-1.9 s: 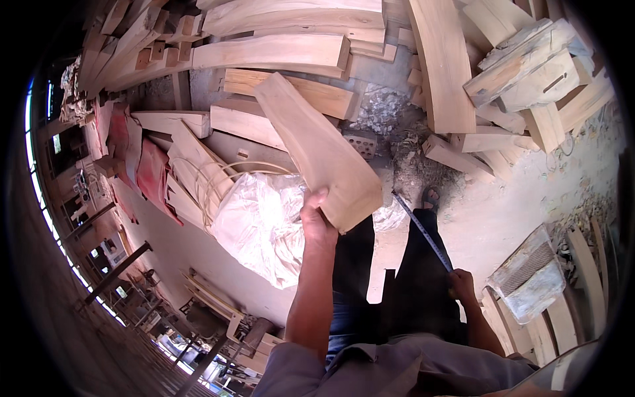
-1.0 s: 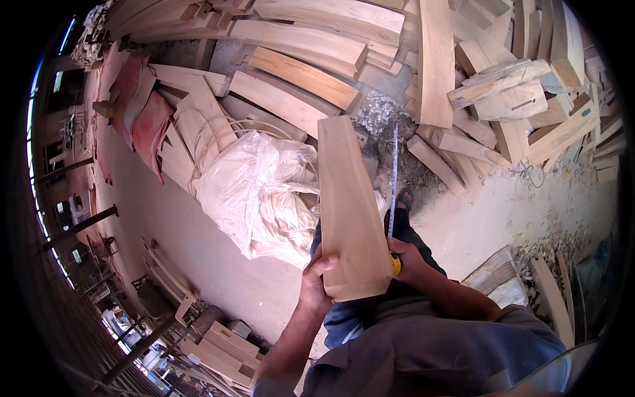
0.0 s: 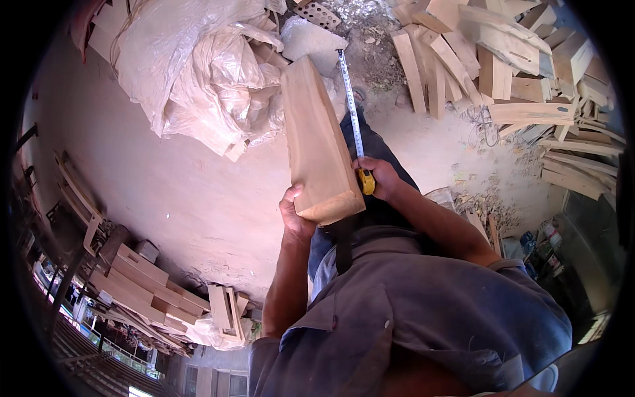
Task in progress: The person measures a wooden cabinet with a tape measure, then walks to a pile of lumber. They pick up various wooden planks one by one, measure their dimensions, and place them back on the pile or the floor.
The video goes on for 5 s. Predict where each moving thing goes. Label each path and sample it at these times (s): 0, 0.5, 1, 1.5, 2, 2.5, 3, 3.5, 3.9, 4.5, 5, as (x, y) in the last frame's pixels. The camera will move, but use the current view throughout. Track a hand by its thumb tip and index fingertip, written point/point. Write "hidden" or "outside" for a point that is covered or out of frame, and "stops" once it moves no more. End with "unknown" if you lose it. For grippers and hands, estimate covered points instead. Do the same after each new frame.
yellow tape measure: (366, 182) (400, 177) (364, 137) (340, 146) (349, 145) (385, 165) (409, 159) (410, 159) (411, 162) (378, 169) (335, 195)
thick curved wooden block: (317, 144) (329, 165) (309, 180) (310, 182) (310, 182) (335, 158) (342, 143) (345, 145) (346, 146) (330, 158) (264, 178)
left hand: (299, 186)/(312, 174) (315, 183)/(323, 175) (281, 208)/(291, 200) (280, 210)/(289, 202) (281, 209)/(291, 201) (328, 174)/(327, 181) (360, 166)/(339, 169) (361, 173)/(345, 174) (365, 179)/(348, 176) (327, 200)/(316, 192) (262, 201)/(233, 213)
right hand: (361, 160)/(355, 166) (387, 159)/(384, 167) (345, 140)/(354, 139) (323, 148)/(327, 149) (329, 151)/(336, 149) (366, 152)/(369, 157) (392, 145)/(392, 149) (390, 147)/(392, 150) (393, 149)/(394, 153) (362, 149)/(363, 156) (318, 181)/(318, 187)

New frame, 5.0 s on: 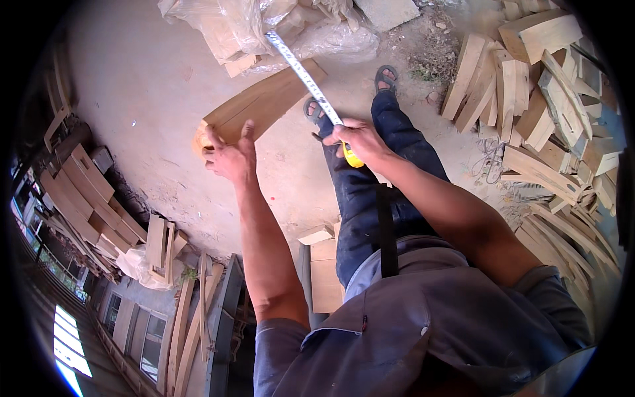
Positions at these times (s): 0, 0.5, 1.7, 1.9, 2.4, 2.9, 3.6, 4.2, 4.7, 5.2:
yellow tape measure: (352, 155) (437, 161) (393, 191) (396, 179) (455, 49) outside outside outside outside hidden
thick curved wooden block: (258, 107) (254, 124) (234, 111) stops
left hand: (252, 127)/(207, 131) (221, 169)/(203, 175) (348, 146)/(360, 149) (361, 132)/(371, 138) (448, 15)/(460, 26) outside outside outside outside unknown
right hand: (339, 128)/(333, 136) (429, 141)/(426, 145) (375, 172)/(376, 181) (384, 157)/(379, 166) (476, 50)/(453, 49) outside outside outside outside outside

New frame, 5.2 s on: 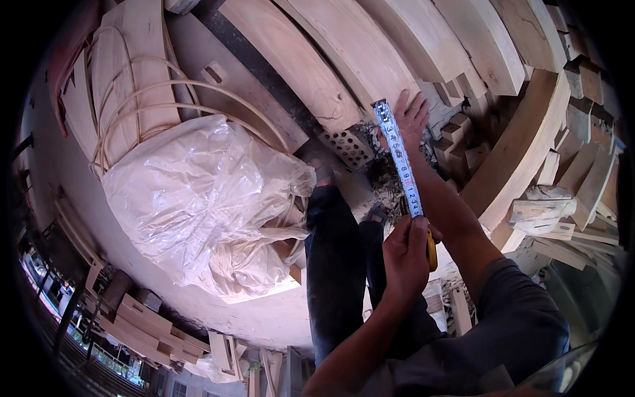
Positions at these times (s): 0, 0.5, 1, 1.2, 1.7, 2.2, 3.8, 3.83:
yellow tape measure: (431, 250) (423, 245) (432, 298) (434, 291) (347, 146) (359, 162) (412, 290) (411, 290)
orange-toned wooden block with a knot: (293, 62) (293, 62) (293, 62) (293, 62) (293, 62) (293, 62) (305, 69) (309, 68)
pale curved wooden plank: (357, 45) (370, 60) stops
left hand: (419, 219)/(435, 234) (409, 220)/(412, 221) (388, 222)/(389, 217) (386, 217)/(365, 206) (402, 231)/(388, 212) (401, 236)/(385, 213) (301, 99)/(289, 116) (301, 100)/(293, 119)
right hand: (386, 125)/(408, 92) (432, 197)/(400, 163) (429, 286)/(421, 283) (430, 279)/(425, 281) (340, 132)/(343, 132) (353, 145)/(357, 150) (416, 276)/(411, 283) (416, 277)/(410, 283)

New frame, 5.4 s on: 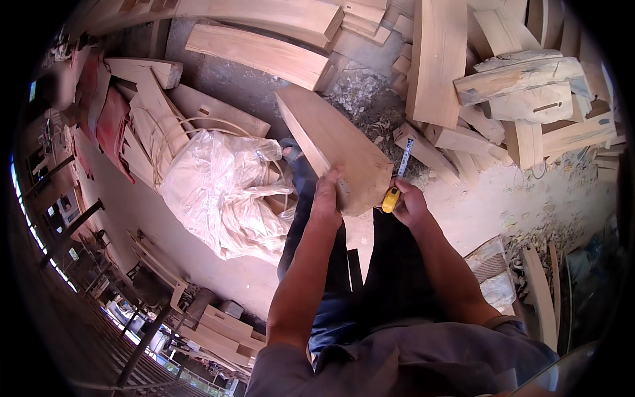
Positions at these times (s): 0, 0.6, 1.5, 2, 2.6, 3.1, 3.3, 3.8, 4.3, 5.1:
yellow tape measure: (391, 199) (401, 295) (425, 287) (428, 281) (437, 265) (492, 250) (497, 249) (467, 285) (452, 305) (418, 304)
orange-toned wooden block with a knot: (332, 149) (342, 279) (342, 276) (347, 272) (360, 276) (358, 304) (360, 318) (372, 328) (375, 327) (380, 325)
left hand: (337, 165)/(339, 162) (341, 305)/(353, 285) (353, 293)/(370, 276) (349, 291)/(364, 272) (350, 291)/(372, 268) (349, 312)/(362, 295) (356, 325)/(366, 311) (375, 328)/(382, 318) (380, 333)/(386, 333) (391, 336)/(400, 322)
right hand: (396, 182)/(391, 188) (391, 275)/(390, 282) (415, 269)/(415, 276) (415, 266)/(415, 272) (426, 245)/(425, 252) (481, 244)/(482, 243) (484, 254)/(482, 247) (453, 283)/(458, 280) (435, 296)/(443, 297) (405, 295)/(414, 295)

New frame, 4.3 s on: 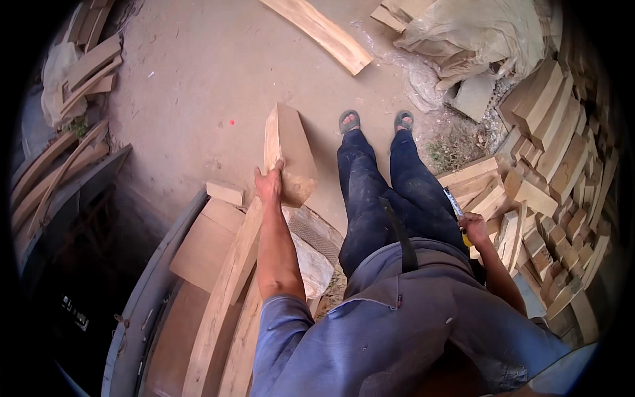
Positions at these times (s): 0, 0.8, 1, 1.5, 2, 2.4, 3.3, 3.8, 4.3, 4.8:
yellow tape measure: (466, 238) (489, 209) (484, 205) (478, 195) (475, 197) (482, 204) (472, 219) (469, 219) (459, 212) (455, 219)
orange-toned wooden block with a knot: (289, 154) (298, 156) (298, 154) (292, 135) (311, 114) (311, 107) (245, 91) (246, 93) (252, 92) (252, 92)
left hand: (275, 167)/(253, 176) (283, 188)/(297, 189) (281, 183)/(295, 187) (318, 143)/(275, 169) (352, 129)/(313, 111) (349, 108)/(309, 88) (233, 94)/(202, 100) (226, 95)/(196, 102) (250, 133)/(221, 138) (343, 197)/(331, 190)
right hand: (461, 219)/(460, 226) (476, 191)/(477, 200) (469, 182)/(471, 193) (463, 176)/(465, 186) (460, 175)/(461, 185) (467, 183)/(467, 192) (463, 198)/(461, 206) (463, 200)/(460, 207) (452, 194)/(451, 202) (449, 197)/(446, 204)

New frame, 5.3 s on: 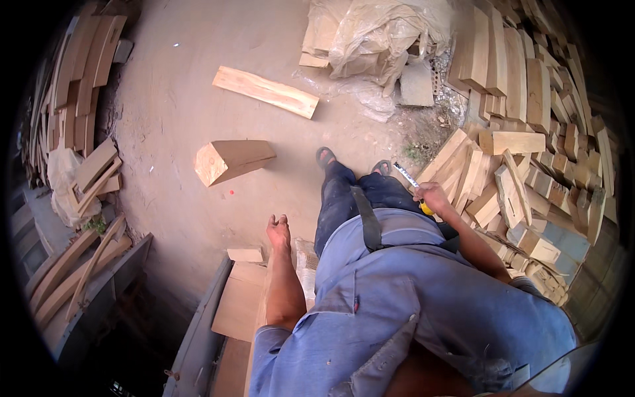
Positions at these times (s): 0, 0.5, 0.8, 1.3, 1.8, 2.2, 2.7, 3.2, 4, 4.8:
yellow tape measure: (426, 207) (419, 223) (413, 233) (413, 231) (442, 198) (473, 137) (497, 116) (503, 71) outside outside
left hand: (284, 218)/(272, 218) (283, 204)/(272, 199) (308, 187)/(294, 174) (323, 144)/(312, 133) (428, 114)/(416, 101) (483, 113)/(477, 121) (504, 93)/(503, 105) (505, 61)/(508, 68) outside (465, 2)/(464, 1)
right hand: (415, 189)/(415, 197) (416, 212)/(415, 214) (414, 226)/(415, 227) (413, 225)/(411, 227) (444, 188)/(438, 193) (474, 120)/(467, 125) (501, 118)/(492, 111) (504, 127)/(496, 119) (516, 83)/(509, 82) (492, 84)/(483, 95)

